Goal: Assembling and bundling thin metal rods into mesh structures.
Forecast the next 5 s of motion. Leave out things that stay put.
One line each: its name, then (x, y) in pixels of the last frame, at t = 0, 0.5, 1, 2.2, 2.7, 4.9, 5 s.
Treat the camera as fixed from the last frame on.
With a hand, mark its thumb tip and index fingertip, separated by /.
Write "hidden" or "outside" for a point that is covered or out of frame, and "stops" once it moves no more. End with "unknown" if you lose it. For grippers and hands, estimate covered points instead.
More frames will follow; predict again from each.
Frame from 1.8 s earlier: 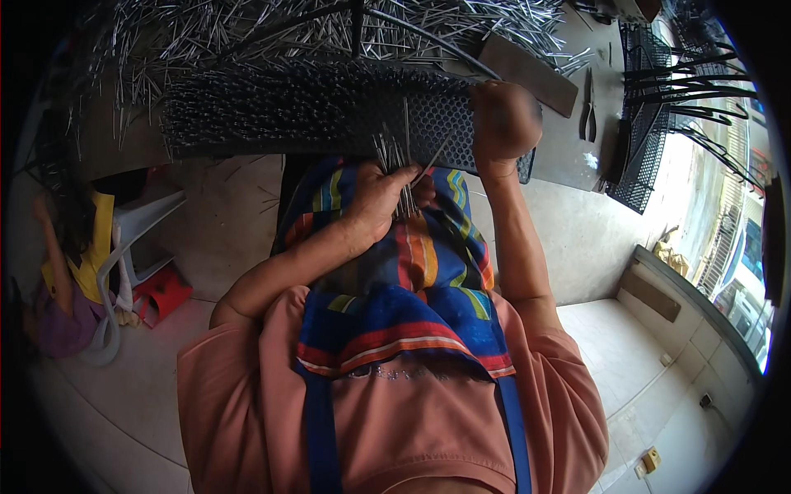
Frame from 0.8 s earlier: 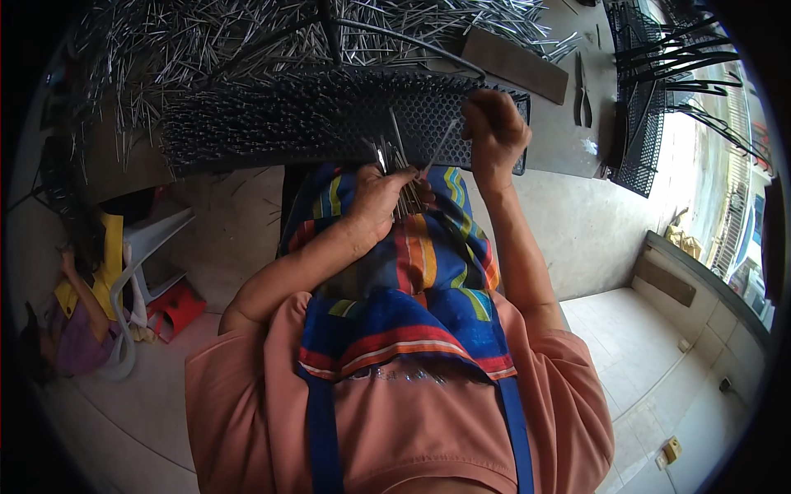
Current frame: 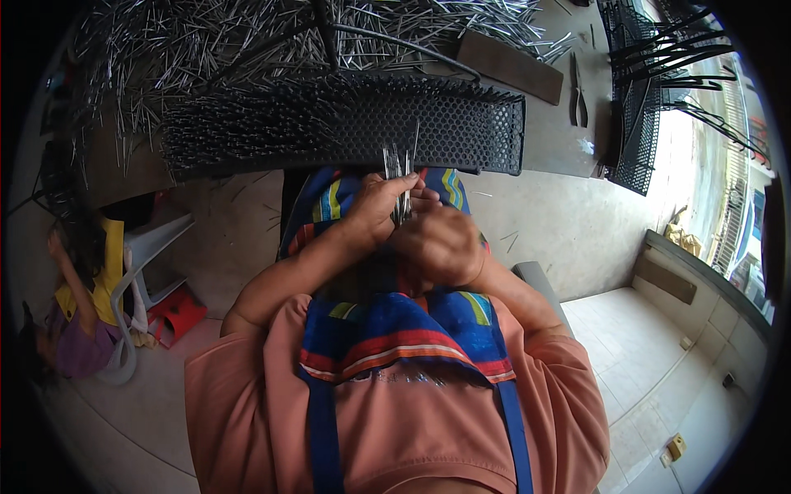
small bundle of thin metal rods: (399, 183) (393, 191) (396, 176) (403, 170) (407, 158) (413, 156) (419, 160)
left hand: (412, 173)/(422, 181) (408, 182)/(415, 189) (412, 170)/(422, 176) (423, 163)/(429, 165) (421, 156)/(428, 148) (429, 155)/(436, 147) (428, 160)/(434, 154)
right hand: (413, 244)/(410, 236) (474, 108)/(472, 101) (438, 89)/(434, 76) (450, 109)/(449, 107) (453, 95)/(456, 86) (469, 118)/(471, 121) (495, 98)/(501, 94)

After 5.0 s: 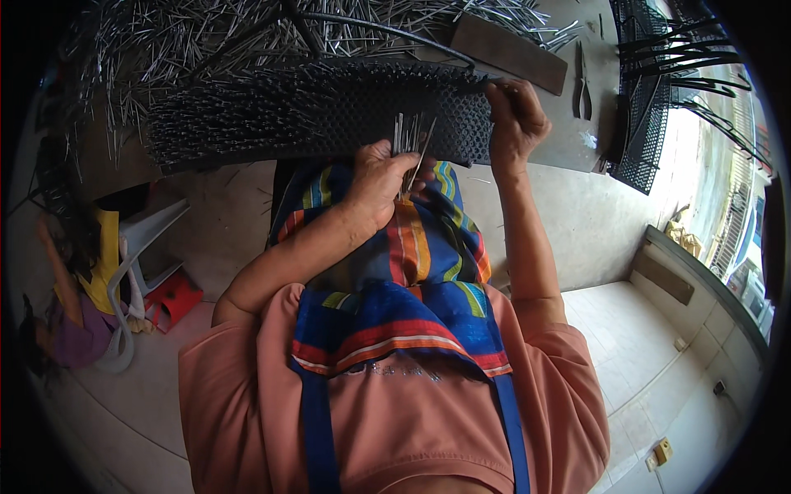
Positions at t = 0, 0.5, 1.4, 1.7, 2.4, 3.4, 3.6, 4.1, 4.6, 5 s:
small bundle of thin metal rods: (407, 153) (404, 154) (409, 157) (403, 160) (357, 162) (356, 159) (363, 162) (358, 158) (363, 161) (364, 154)
left hand: (416, 153)/(423, 146) (419, 156)/(422, 149) (424, 162)/(430, 154) (419, 164)/(428, 154) (371, 162)/(380, 150) (368, 156)/(373, 144) (375, 159)/(383, 146) (370, 156)/(378, 144) (376, 156)/(382, 147) (376, 151)/(381, 140)
right hand: (490, 89)/(497, 85) (486, 90)/(488, 84) (473, 91)/(476, 85) (434, 126)/(438, 125) (386, 79)/(390, 73) (373, 102)/(371, 82) (381, 127)/(382, 127) (407, 71)/(409, 66) (389, 84)/(392, 77) (381, 75)/(381, 65)

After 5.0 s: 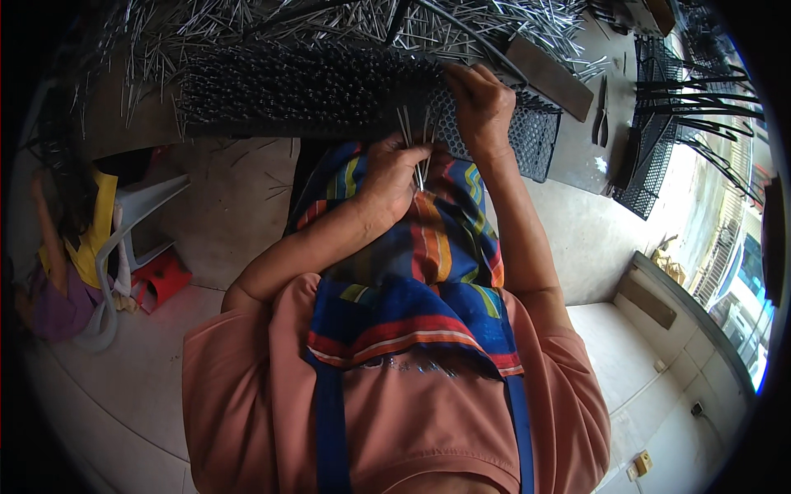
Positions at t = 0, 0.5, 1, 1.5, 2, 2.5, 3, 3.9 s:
small bundle of thin metal rods: (418, 148) (415, 147) (425, 149) (437, 146) (425, 145) (430, 143) (460, 142) hidden
left hand: (430, 147)/(437, 138) (432, 143)/(441, 141) (432, 148)/(446, 141) (442, 146)/(458, 156) (430, 140)/(445, 150) (439, 140)/(453, 148) (474, 139)/(479, 146) (452, 141)/(463, 149)
right hand: (451, 76)/(452, 67) (480, 98)/(482, 99) (469, 88)/(473, 83) (453, 132)/(454, 138) (501, 99)/(504, 96) (482, 98)/(487, 90) (489, 110)/(493, 103) (475, 91)/(474, 76)

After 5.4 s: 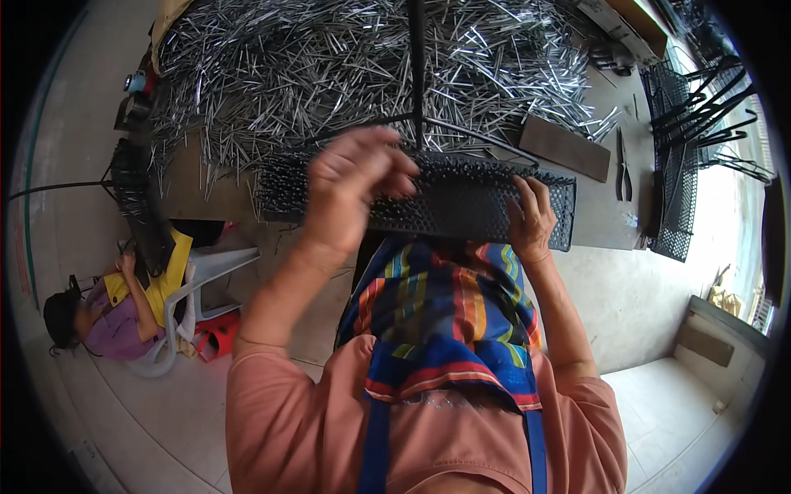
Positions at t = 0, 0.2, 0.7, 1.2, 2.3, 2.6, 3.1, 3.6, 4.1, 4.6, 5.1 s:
thick bundle of thin metal rods: hidden hidden hidden hidden (402, 103) (394, 102) (373, 85) (416, 33) (430, 36) (436, 16) (438, 59)
left hand: (386, 157)/(399, 140) (337, 116)/(347, 99) (360, 82)/(367, 63) (363, 134)/(420, 111) (405, 133)/(418, 133) (398, 137)/(406, 135) (364, 96)/(380, 88) (426, 17)/(420, 16) (453, 26)/(443, 24) (463, 17)/(451, 15) (430, 93)/(434, 79)
right hand: (515, 195)/(514, 177) (513, 189)/(514, 179) (508, 178)/(507, 169) (514, 216)/(516, 212) (512, 222)/(516, 219) (508, 225)/(512, 220) (507, 227)/(512, 222) (486, 92)/(512, 53) (450, 76)/(455, 59) (456, 21)/(444, 34) (469, 21)/(443, 28)

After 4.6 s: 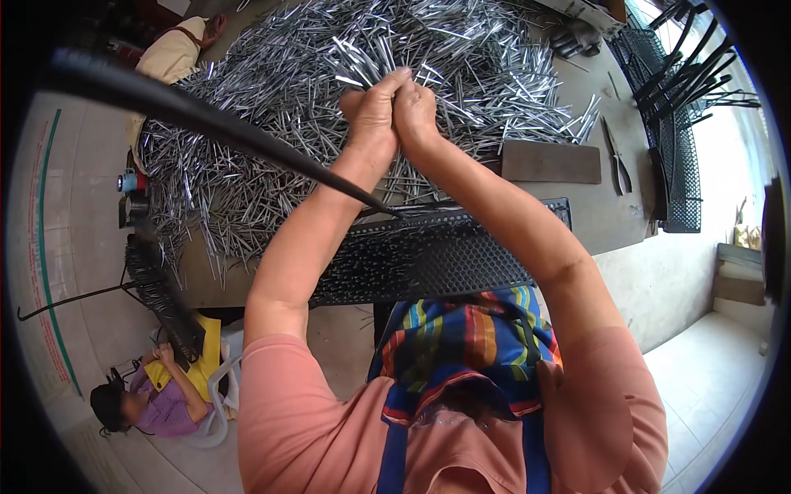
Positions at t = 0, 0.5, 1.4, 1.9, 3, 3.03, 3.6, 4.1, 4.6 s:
thick bundle of thin metal rods: (377, 79) (391, 129) (213, 271) (418, 323) (495, 361) (495, 360) (464, 332) (463, 340) (444, 319)
left hand: (402, 74)/(390, 75) (395, 165)/(395, 148) (231, 254)/(228, 257) (431, 344)/(442, 325) (486, 383)/(499, 365) (487, 383)/(500, 365) (478, 345)/(482, 326) (469, 359)/(477, 339) (459, 326)/(459, 308)
right hand: (398, 76)/(393, 91) (407, 80)/(385, 94) (527, 239)/(523, 227) (418, 272)/(405, 249) (505, 259)/(482, 276) (511, 261)/(490, 279) (506, 315)/(503, 311) (515, 265)/(517, 257) (449, 240)/(449, 237)

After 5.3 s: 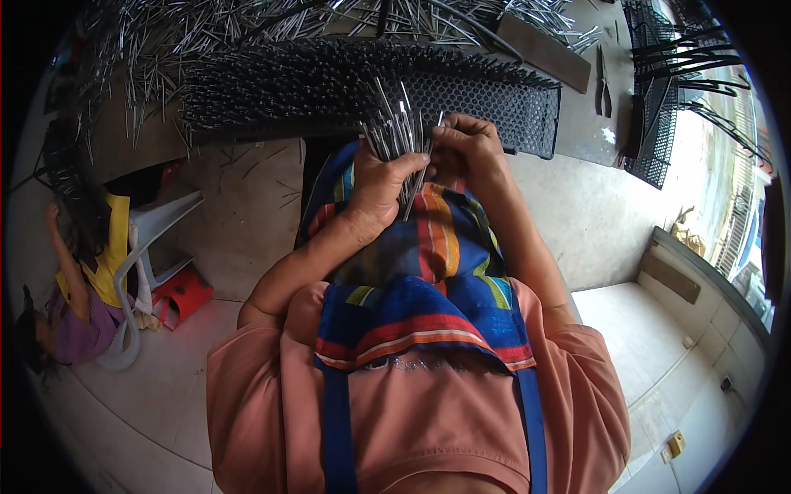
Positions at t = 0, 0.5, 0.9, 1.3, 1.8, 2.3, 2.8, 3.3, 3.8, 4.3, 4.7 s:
thick bundle of thin metal rods: (400, 146) (387, 184) (388, 140) (390, 138) (399, 150) (401, 147) (402, 141) (412, 144) (412, 143) (417, 147) (419, 149)
left hand: (426, 158)/(421, 139) (407, 206)/(412, 184) (416, 153)/(414, 141) (420, 150)/(415, 136) (423, 164)/(414, 146) (426, 159)/(426, 144) (425, 153)/(418, 136) (439, 161)/(437, 135) (434, 158)/(429, 139) (441, 163)/(441, 144) (442, 164)/(443, 142)
right hand: (436, 133)/(441, 138) (453, 67)/(463, 57) (429, 72)/(424, 62) (440, 109)/(443, 104) (450, 61)/(453, 55) (448, 94)/(449, 91) (442, 71)/(446, 60) (445, 126)/(448, 125) (477, 71)/(485, 69) (476, 75)/(480, 69) (478, 80)/(481, 74)

